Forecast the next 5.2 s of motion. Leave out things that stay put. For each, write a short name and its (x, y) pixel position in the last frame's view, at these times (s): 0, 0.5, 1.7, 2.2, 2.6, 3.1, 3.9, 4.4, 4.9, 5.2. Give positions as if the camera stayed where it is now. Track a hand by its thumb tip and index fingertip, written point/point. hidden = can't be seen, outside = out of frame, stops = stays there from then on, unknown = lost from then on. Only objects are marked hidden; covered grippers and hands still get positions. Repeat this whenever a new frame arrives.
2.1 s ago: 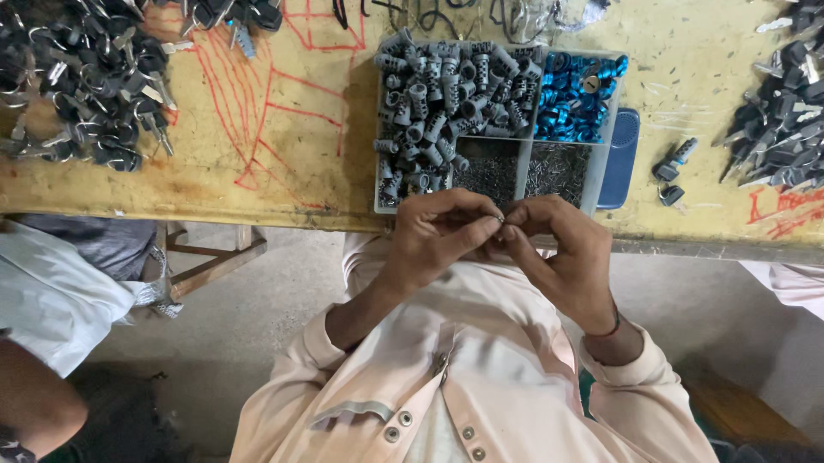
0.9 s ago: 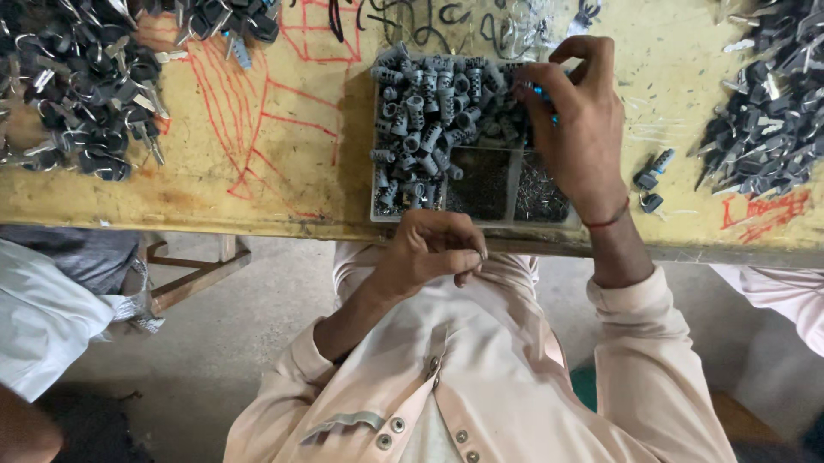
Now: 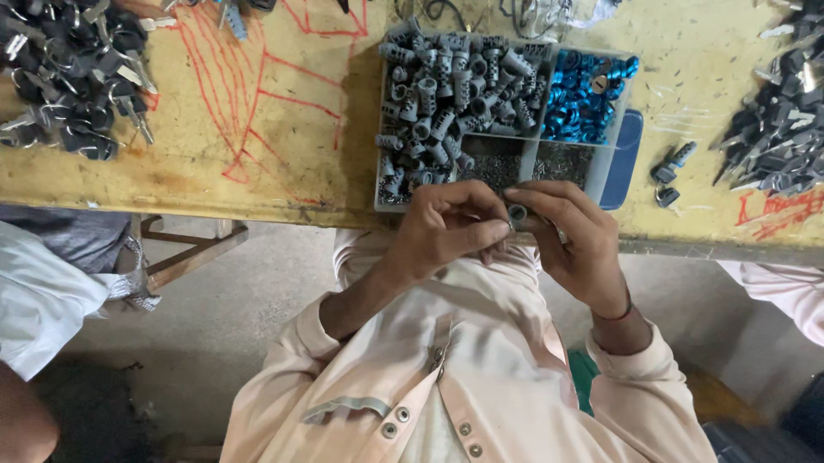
black keys on a ring with a lock cylinder: (667, 175) (667, 175) (667, 175) (667, 175) (667, 175) (667, 175) (667, 175) (655, 171) (683, 178) (546, 199)
grey lock cylinder: (518, 215) (515, 224) (502, 230) (493, 229) (497, 235) (501, 230) (495, 220) (491, 213) (514, 232) (496, 228)
shiny blue lock cap: hidden hidden hidden hidden hidden (601, 136) (543, 181) (502, 213) (526, 233) (510, 228)
left hand: (499, 231)/(502, 226) (496, 231)/(490, 230) (494, 240)/(482, 238) (490, 235)/(482, 231) (490, 245)/(494, 227) (493, 249)/(500, 238) (491, 248)/(504, 223) (496, 216)/(501, 197) (510, 239)/(521, 213) (495, 237)/(505, 210)
right hand: (531, 218)/(519, 197) (528, 222)/(513, 202) (533, 242)/(511, 219) (536, 253)/(509, 224) (510, 232)/(508, 198) (599, 146)/(602, 135) (503, 237)/(510, 206) (655, 189)/(680, 184) (643, 198)/(672, 192) (530, 217)/(577, 202)

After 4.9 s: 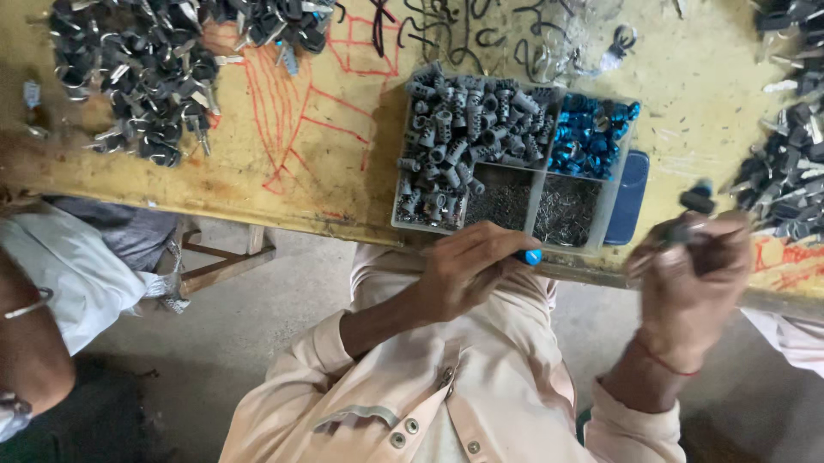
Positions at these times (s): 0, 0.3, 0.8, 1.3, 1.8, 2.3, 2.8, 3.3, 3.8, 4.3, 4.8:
black keys on a ring with a lock cylinder: (689, 216) (553, 229) (552, 262) (537, 248) (601, 143) hidden hidden hidden hidden hidden hidden
left hand: (517, 263)/(527, 237) (504, 262)/(513, 234) (522, 276)/(528, 249) (521, 271)/(520, 237) (474, 286)/(469, 280) (411, 218)/(420, 210) (414, 223)/(433, 199) (434, 225)/(427, 215) (423, 220)/(431, 208) (440, 217)/(438, 212) (478, 231)/(477, 219)
right hand: (650, 235)/(680, 230) (539, 246)/(584, 234) (542, 260)/(572, 261) (532, 281)/(553, 241) (564, 222)/(580, 145) (508, 226)/(513, 215) (509, 220)/(516, 208) (506, 208)/(515, 194) (506, 201)/(514, 188) (511, 210)/(510, 188) (521, 214)/(505, 210)

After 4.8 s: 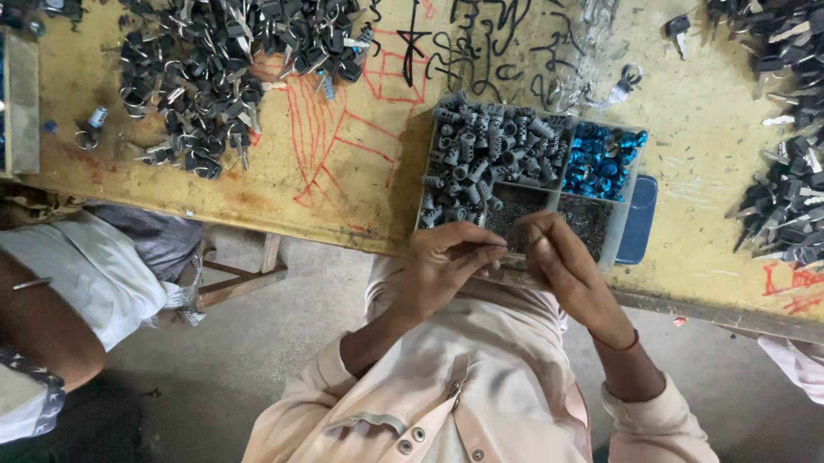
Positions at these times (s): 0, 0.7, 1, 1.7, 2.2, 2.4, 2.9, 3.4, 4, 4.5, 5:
left hand: (495, 248)/(495, 236) (513, 255)/(520, 244) (513, 263)/(515, 251) (506, 241)/(507, 235) (512, 251)/(512, 244) (522, 258)/(525, 252) (511, 266)/(518, 258) (510, 269)/(516, 261) (513, 265)/(517, 256) (514, 261)/(518, 254) (515, 268)/(521, 261)
right hand: (536, 233)/(521, 230) (533, 251)/(516, 249) (533, 255)/(534, 250) (555, 241)/(562, 229) (585, 235)/(593, 227) (555, 251)/(560, 251) (528, 270)/(528, 273) (529, 270)/(525, 275) (532, 264)/(530, 270) (534, 266)/(534, 265) (535, 265)/(551, 253)

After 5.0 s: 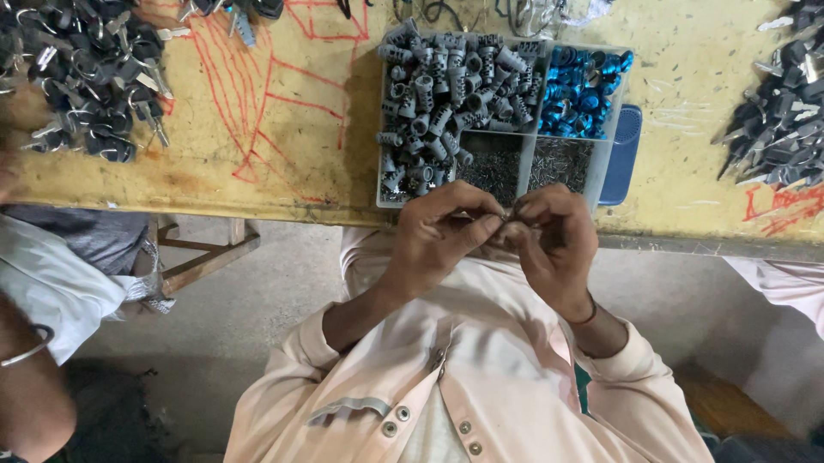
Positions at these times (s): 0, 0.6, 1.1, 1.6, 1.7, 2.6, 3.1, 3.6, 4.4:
grey lock cylinder: hidden hidden hidden hidden hidden (553, 125) (502, 221) (487, 228) (500, 234)
left hand: (491, 223)/(496, 214) (473, 225)/(478, 222) (484, 231)/(487, 228) (478, 230)/(481, 227) (472, 233)/(475, 231) (467, 216)/(470, 214) (483, 231)/(480, 231) (483, 231)/(476, 230) (496, 244)/(501, 230)
right hand: (512, 218)/(529, 203) (546, 27)/outside unknown

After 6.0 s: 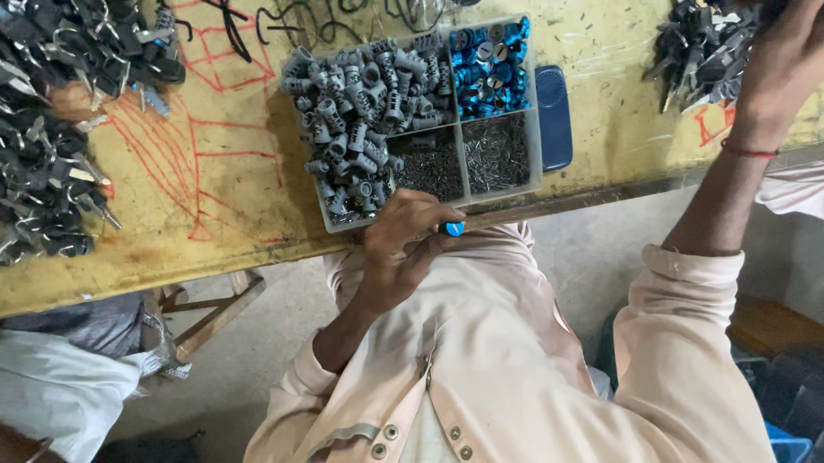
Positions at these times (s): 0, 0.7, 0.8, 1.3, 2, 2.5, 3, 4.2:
grey lock cylinder: (443, 228) (436, 219) (437, 208) (464, 212) (594, 72) stops
shiny blue lock cap: (455, 228) (446, 217) (443, 208) (476, 210) (604, 82) stops
pair of black-headed keys: hidden (470, 209) (458, 202) (486, 215) (619, 95) stops
left hand: (451, 234)/(454, 216) (432, 224)/(437, 199) (428, 231)/(437, 200) (469, 233)/(460, 195) (353, 206)/(356, 192) (367, 218)/(359, 209) (407, 198)/(403, 189) (429, 196)/(433, 179)
right hand: outside (486, 204)/(473, 182) (484, 208)/(455, 183) (508, 233)/(472, 175) (444, 176)/(442, 166) (442, 171)/(448, 151) (446, 165)/(431, 148) (453, 186)/(458, 139)

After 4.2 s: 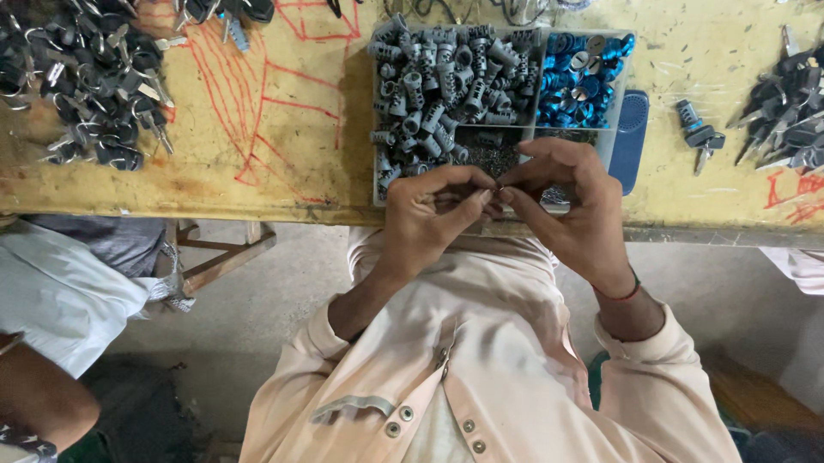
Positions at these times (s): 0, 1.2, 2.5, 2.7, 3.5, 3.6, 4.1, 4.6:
dark grey lock cylinder: (488, 138) (488, 138) (488, 138) (488, 138) (488, 138) (488, 138) (512, 160) (496, 209)
left hand: (480, 196)/(487, 180) (481, 218)/(485, 211) (489, 198)/(496, 189) (489, 203)/(496, 197) (489, 234)/(497, 226) (485, 237)/(493, 229) (484, 224)/(487, 220) (481, 215)/(479, 213)
right hand: (508, 192)/(527, 147) (504, 211)/(512, 188) (508, 206)/(516, 193) (511, 210)/(518, 203) (504, 239)/(506, 223) (508, 224)/(509, 205) (507, 182)/(503, 151) (507, 216)/(500, 194)

